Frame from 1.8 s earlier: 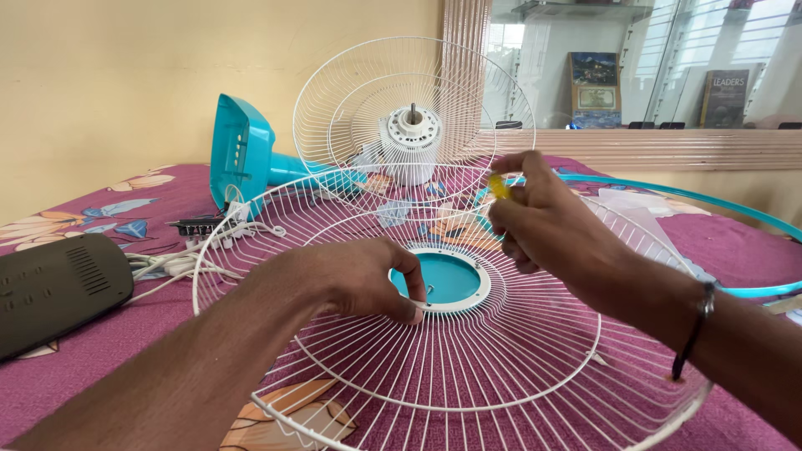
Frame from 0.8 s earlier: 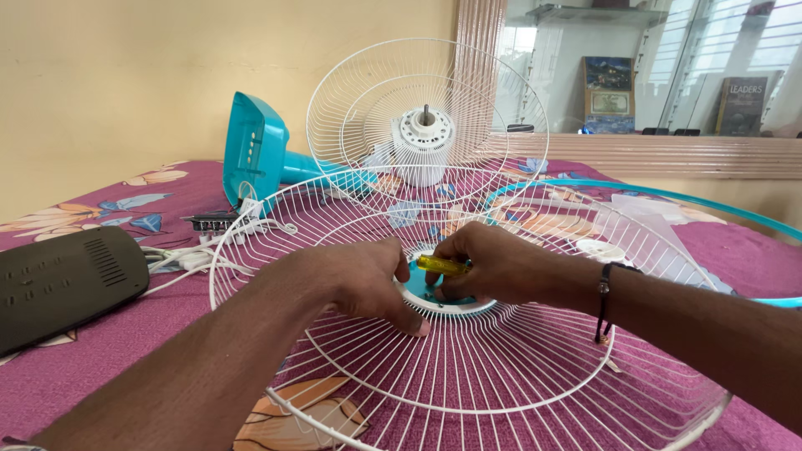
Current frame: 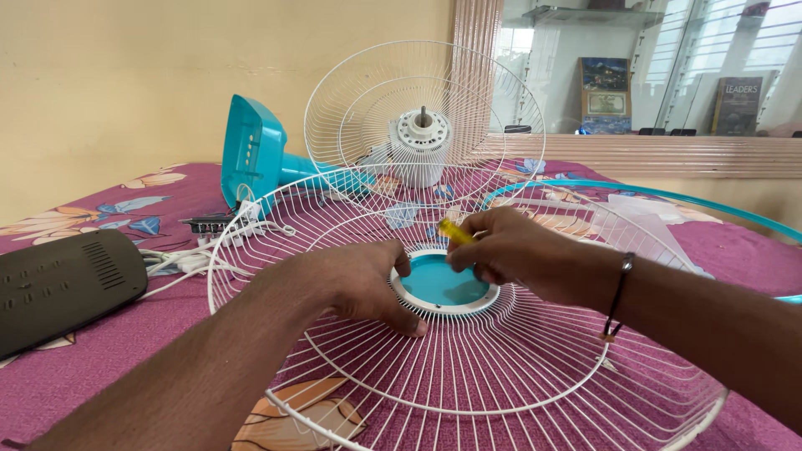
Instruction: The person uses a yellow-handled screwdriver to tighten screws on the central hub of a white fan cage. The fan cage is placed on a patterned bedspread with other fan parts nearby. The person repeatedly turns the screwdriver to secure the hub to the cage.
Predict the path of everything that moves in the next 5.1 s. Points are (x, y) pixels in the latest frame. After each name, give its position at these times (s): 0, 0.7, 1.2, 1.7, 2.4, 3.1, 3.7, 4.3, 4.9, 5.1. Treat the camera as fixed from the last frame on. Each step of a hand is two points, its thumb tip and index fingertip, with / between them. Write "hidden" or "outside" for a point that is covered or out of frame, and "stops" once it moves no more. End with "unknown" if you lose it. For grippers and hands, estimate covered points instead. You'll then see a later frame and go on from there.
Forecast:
yellow-handled screwdriver: (461, 237) (470, 262) (456, 276) (450, 281) (449, 289) (440, 282) (446, 283) (458, 276) (451, 282) (479, 242)
left hand: (425, 336)/(397, 279) (428, 340)/(428, 310) (429, 337)/(416, 313) (431, 340)/(411, 311) (438, 339)/(406, 305) (444, 334)/(417, 305) (444, 337)/(415, 307) (447, 340)/(416, 309) (446, 340)/(413, 310) (449, 338)/(403, 305)
right hand: (449, 265)/(452, 262) (455, 285)/(451, 289) (447, 307)/(442, 298) (441, 310)/(433, 299) (443, 317)/(431, 300) (434, 310)/(442, 305) (437, 314)/(453, 313) (441, 309)/(434, 293) (439, 312)/(451, 307) (455, 249)/(464, 275)

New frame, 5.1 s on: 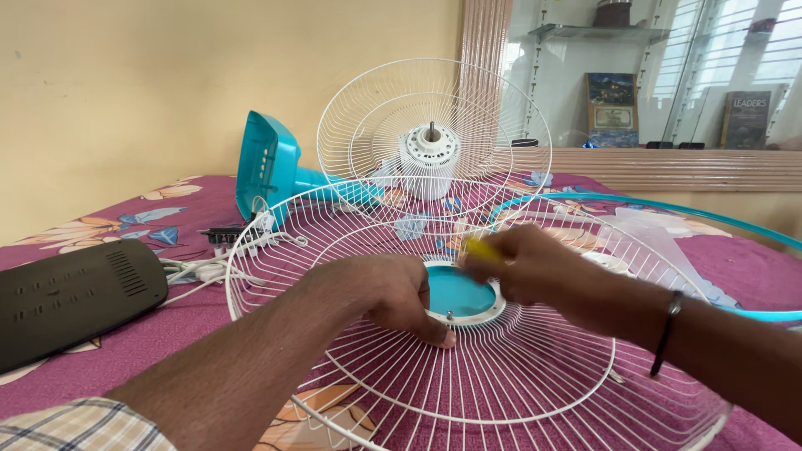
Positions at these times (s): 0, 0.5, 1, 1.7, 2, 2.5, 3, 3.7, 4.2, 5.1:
yellow-handled screwdriver: (486, 253) (488, 237) (490, 247) (474, 245) (457, 244) (478, 237) (498, 236) (485, 251) stops
left hand: (457, 347)/(411, 315) (459, 347)/(417, 319) (455, 348)/(410, 284) (453, 345)/(407, 284) (454, 346)/(408, 285) (454, 346)/(407, 291) (454, 338)/(404, 262) (455, 341)/(402, 281) (450, 339)/(405, 296) (452, 340)/(408, 292)
right hand: (463, 260)/(472, 285) (495, 215)/(486, 234) (499, 227)/(485, 221) (474, 222)/(468, 163) (439, 237)/(439, 190) (469, 212)/(483, 226) (500, 216)/(500, 175) (491, 234)/(477, 190) (490, 225)/(485, 177) (487, 229)/(475, 172)

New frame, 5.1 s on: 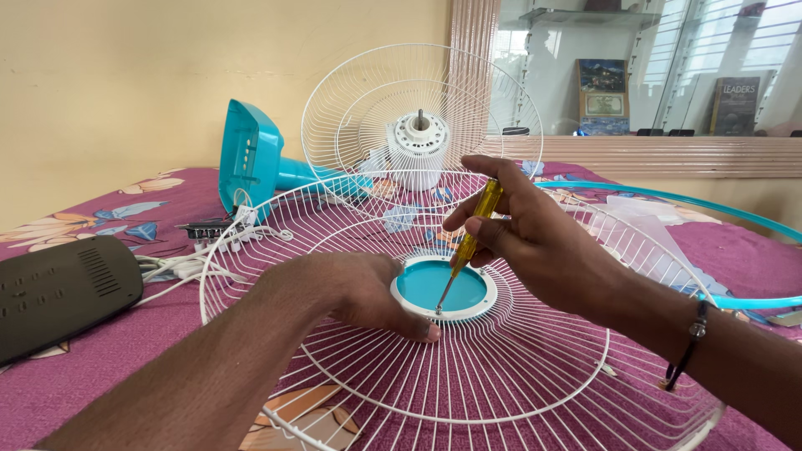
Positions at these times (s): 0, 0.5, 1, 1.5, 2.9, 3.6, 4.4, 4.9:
yellow-handled screwdriver: (470, 241) (455, 237) (490, 216) (475, 232) (438, 238) (470, 237) (467, 236) (456, 237)
left hand: (440, 335)/(396, 286) (441, 338)/(390, 287) (442, 338)/(397, 286) (432, 327)/(398, 279) (433, 327)/(416, 293) (434, 330)/(406, 291) (434, 330)/(408, 294) (436, 327)/(412, 299)
right hand: (476, 221)/(463, 161) (440, 221)/(438, 195) (484, 195)/(482, 207) (477, 213)/(467, 175) (415, 229)/(435, 212) (469, 223)/(466, 182) (471, 223)/(455, 172) (456, 224)/(437, 177)

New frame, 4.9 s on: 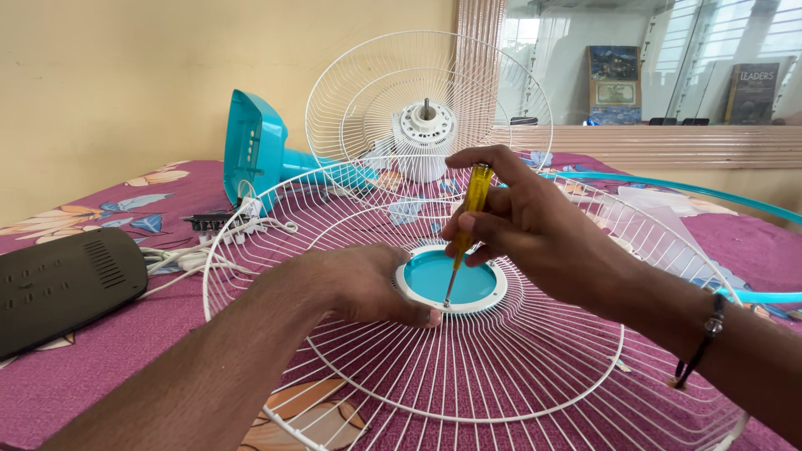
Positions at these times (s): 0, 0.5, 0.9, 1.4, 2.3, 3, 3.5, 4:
yellow-handled screwdriver: (466, 229) (482, 226) (482, 222) (473, 228) (476, 230) (478, 229) (475, 228) (470, 232)
left hand: (444, 322)/(420, 292) (445, 321)/(410, 282) (447, 324)/(407, 274) (442, 322)/(410, 283) stops
right hand: (467, 216)/(446, 167) (473, 207)/(483, 188) (487, 209)/(474, 150) (481, 214)/(460, 167) (466, 213)/(484, 205) (480, 217)/(469, 160) (476, 222)/(463, 160) (473, 222)/(454, 161)

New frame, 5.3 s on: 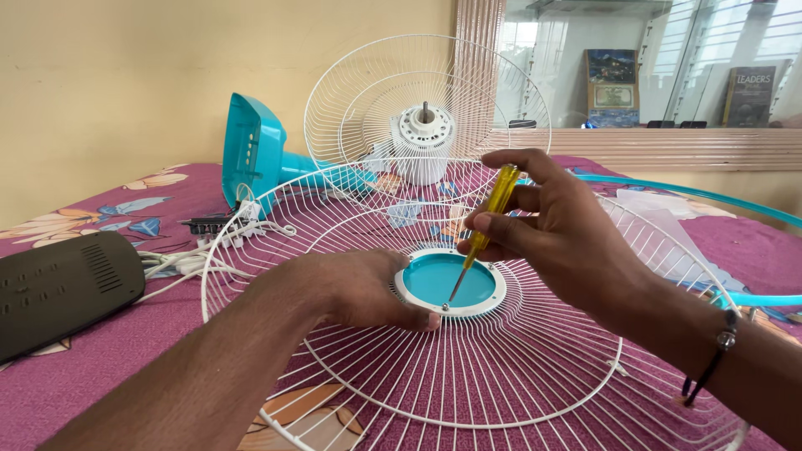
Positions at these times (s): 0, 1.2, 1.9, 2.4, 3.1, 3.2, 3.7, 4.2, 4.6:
yellow-handled screwdriver: (482, 229) (443, 229) (471, 235) (481, 227) (478, 232) (475, 235) (473, 234) (448, 236) (448, 232)
left hand: (441, 324)/(409, 283) (439, 321)/(415, 288) (442, 326)/(403, 279) (444, 324)/(405, 273) (442, 327)/(409, 281) (441, 326)/(406, 276) (442, 325)/(409, 280) (431, 325)/(393, 247) (431, 325)/(401, 262)
right hand: (480, 216)/(484, 160) (428, 226)/(431, 187) (451, 218)/(467, 201) (478, 218)/(473, 166) (469, 220)/(455, 161) (480, 231)/(463, 171) (467, 223)/(449, 172) (437, 231)/(425, 190) (435, 228)/(432, 200)

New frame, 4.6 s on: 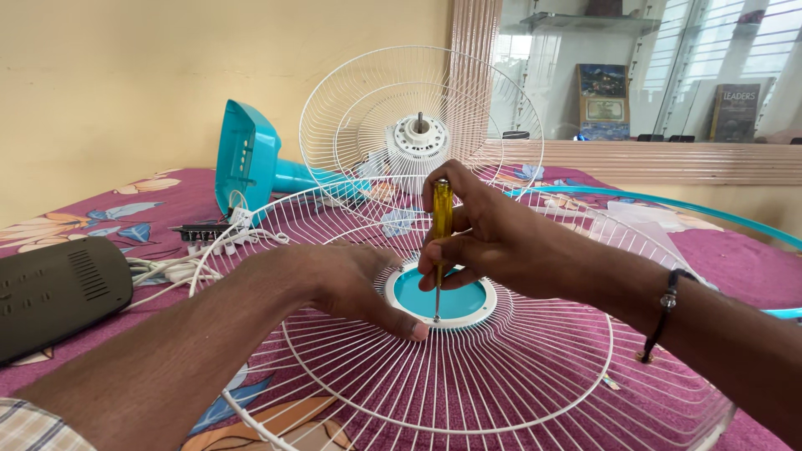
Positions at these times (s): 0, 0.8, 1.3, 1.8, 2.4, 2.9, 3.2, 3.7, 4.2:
yellow-handled screwdriver: (441, 243) (453, 242) (478, 235) (472, 246) (463, 248) (465, 247) (461, 245) (459, 245) (449, 245)
left hand: (424, 337)/(395, 272) (413, 342)/(390, 260) (420, 311)/(386, 255) (423, 323)/(386, 261) (422, 325)/(398, 272) (422, 325)/(396, 275) (422, 321)/(397, 272) (423, 324)/(407, 282) (415, 328)/(389, 283)
right hand: (428, 239)/(425, 211) (430, 234)/(457, 200) (477, 228)/(478, 182) (474, 237)/(472, 201) (459, 244)/(446, 197) (460, 243)/(450, 192) (449, 238)/(440, 189) (444, 237)/(434, 185) (442, 243)/(426, 200)

